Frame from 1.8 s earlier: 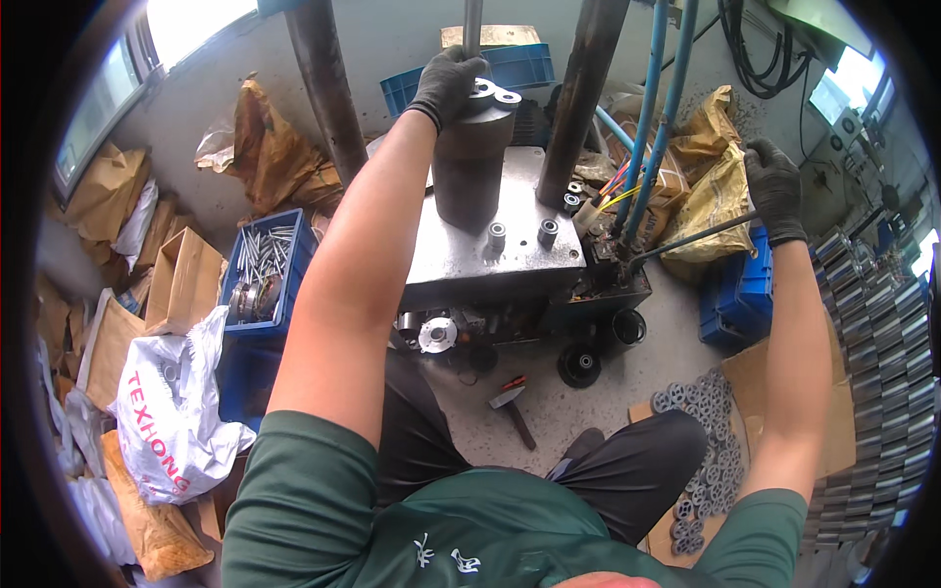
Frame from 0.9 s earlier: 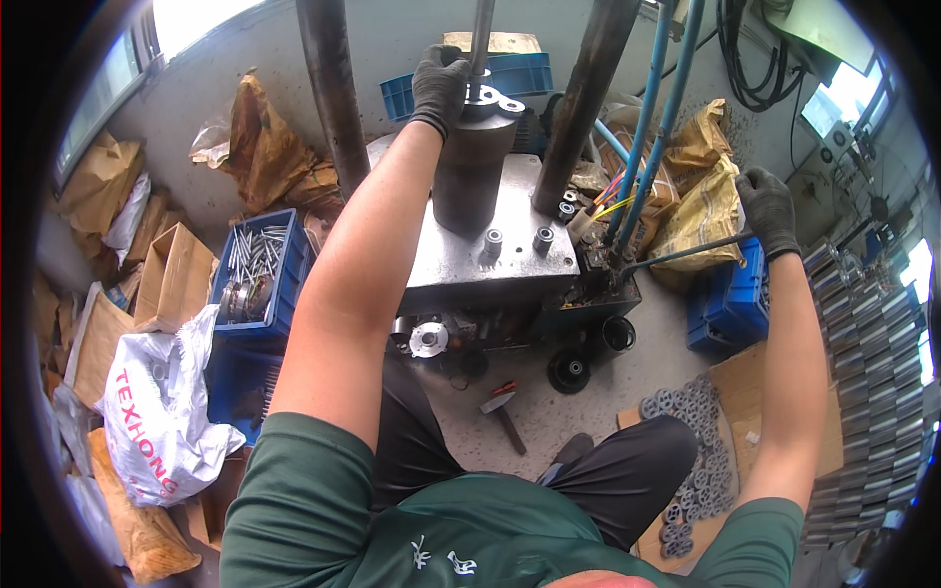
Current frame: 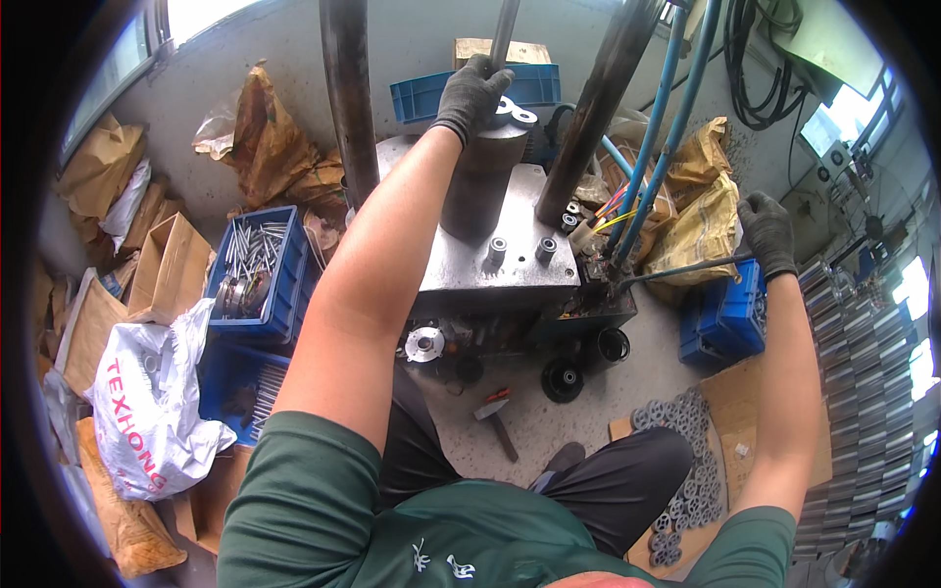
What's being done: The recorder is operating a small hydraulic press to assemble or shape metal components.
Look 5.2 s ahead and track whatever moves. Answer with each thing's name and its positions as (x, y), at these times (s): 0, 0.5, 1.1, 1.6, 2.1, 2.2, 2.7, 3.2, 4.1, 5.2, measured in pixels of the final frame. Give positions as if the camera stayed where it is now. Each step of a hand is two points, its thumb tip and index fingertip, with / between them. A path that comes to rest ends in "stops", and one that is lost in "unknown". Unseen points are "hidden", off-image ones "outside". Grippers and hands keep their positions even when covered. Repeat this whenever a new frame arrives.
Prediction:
steel shaft with cylindrical rotor: (497, 62) (498, 67) (509, 66) (503, 67) (499, 71) (500, 73) (462, 71) (484, 55) (512, 50) (525, 51)
press control lever with ball knob: (694, 266) (666, 318) (696, 334) (696, 334) (696, 334) (696, 334) (696, 334) (694, 320) (690, 292) (689, 283)
left hand: (507, 74)/(495, 71) (483, 68)/(479, 70) (513, 88)/(499, 73) (510, 86)/(495, 73) (511, 95)/(498, 80) (511, 93)/(499, 76) (493, 69)/(478, 62) (502, 64)/(496, 69) (532, 64)/(516, 50) (542, 77)/(528, 60)
right hand: (741, 201)/(746, 202) (697, 341)/(702, 332) (508, 259)/(507, 243) (515, 224)/(516, 216) (515, 119)/(519, 107) (514, 119)/(518, 110) (509, 122)/(524, 96) (540, 147)/(534, 117) (731, 255)/(730, 245) (729, 240)/(732, 232)

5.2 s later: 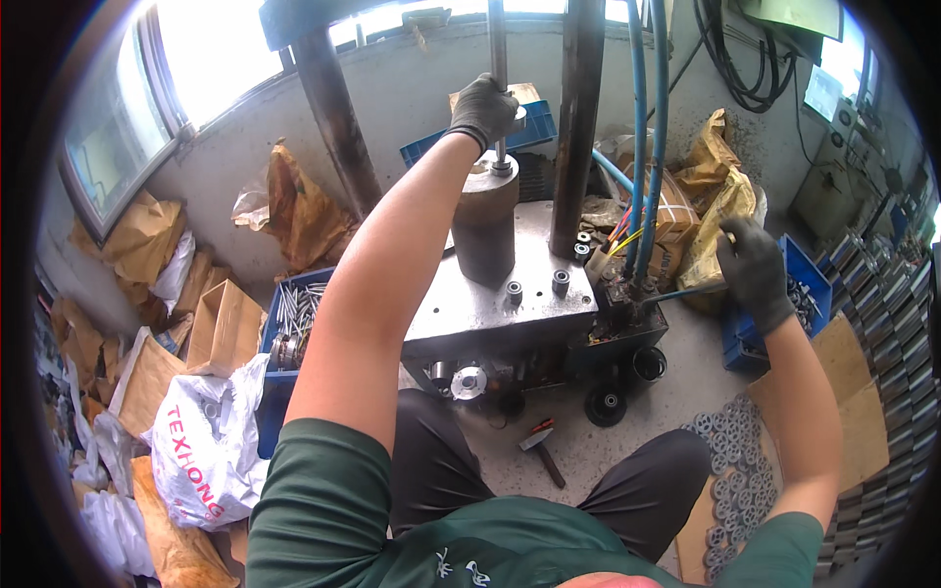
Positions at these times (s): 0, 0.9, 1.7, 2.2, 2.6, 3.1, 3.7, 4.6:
press control lever with ball knob: (691, 291) (678, 327) (684, 345) (684, 343) (683, 342) (682, 342) (694, 275) (681, 330)
left hand: (521, 121)/(506, 108) (516, 110)/(501, 97) (517, 107)/(501, 97) (510, 99)/(499, 97) (517, 110)/(499, 97) (516, 120)/(500, 103) stops
right hand: (725, 238)/(727, 230) (711, 371)/(699, 354) (706, 404)/(704, 397) (711, 401)/(705, 393) (712, 395)/(705, 386) (709, 398)/(703, 388) (732, 191)/(732, 173) (713, 360)/(706, 342)

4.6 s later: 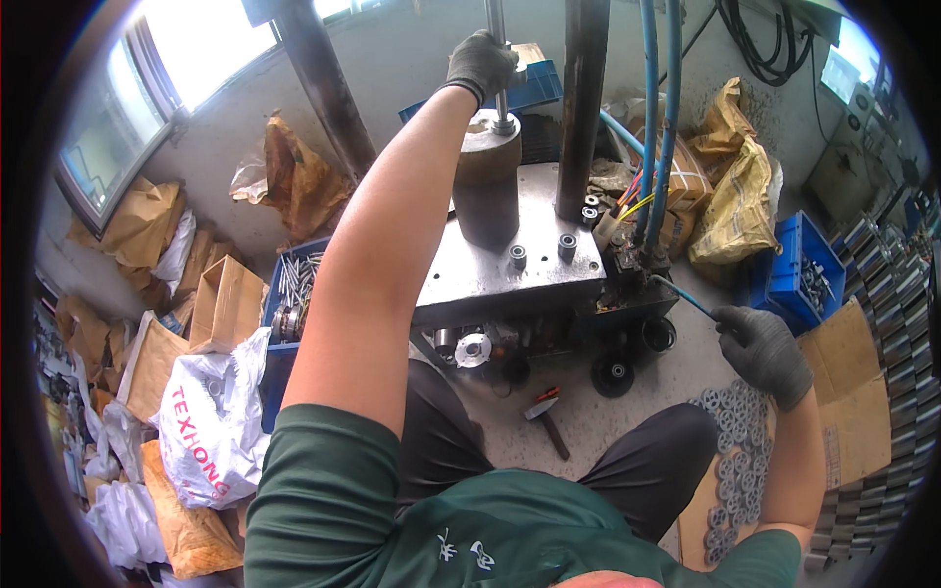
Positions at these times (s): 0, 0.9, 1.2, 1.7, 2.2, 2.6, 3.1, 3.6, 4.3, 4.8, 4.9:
press control lever with ball knob: (694, 303) (695, 326) (693, 318) (707, 259) (696, 304) (691, 302) (693, 317) (693, 318) (703, 298) (709, 238) (709, 239)
right hand: (726, 338)/(720, 318) (715, 400)/(710, 386) (719, 384)/(713, 367) (759, 190)/(753, 176) (737, 350)/(726, 337) (732, 343)/(718, 331) (719, 379)/(715, 372) (717, 386)/(711, 377) (747, 298)/(745, 285) (734, 150)/(734, 146) (738, 158)/(738, 155)

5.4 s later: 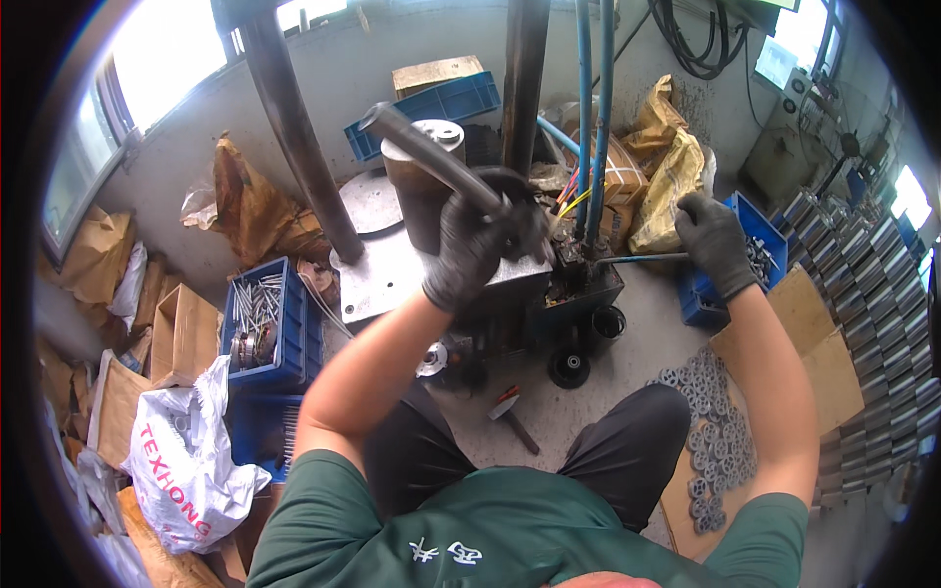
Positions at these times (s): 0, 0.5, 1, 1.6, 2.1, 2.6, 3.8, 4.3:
steel shaft with cylindrical rotor: (478, 194) (515, 304) (507, 329) (608, 370) (836, 527) hidden hidden hidden
press control lever with ball knob: (647, 257) (656, 281) stops
left hand: (526, 214)/(523, 190) (509, 284)/(527, 287) (512, 291)/(531, 312) (552, 349)/(558, 338) (569, 369)/(576, 363) (567, 368)/(575, 364) (560, 353)/(568, 346) (357, 414)/(356, 411)
right hand: (681, 208)/(683, 208) (696, 271)/(701, 258) (546, 339)/(537, 339) (627, 368)/(603, 371) (847, 536)/(842, 535) unknown

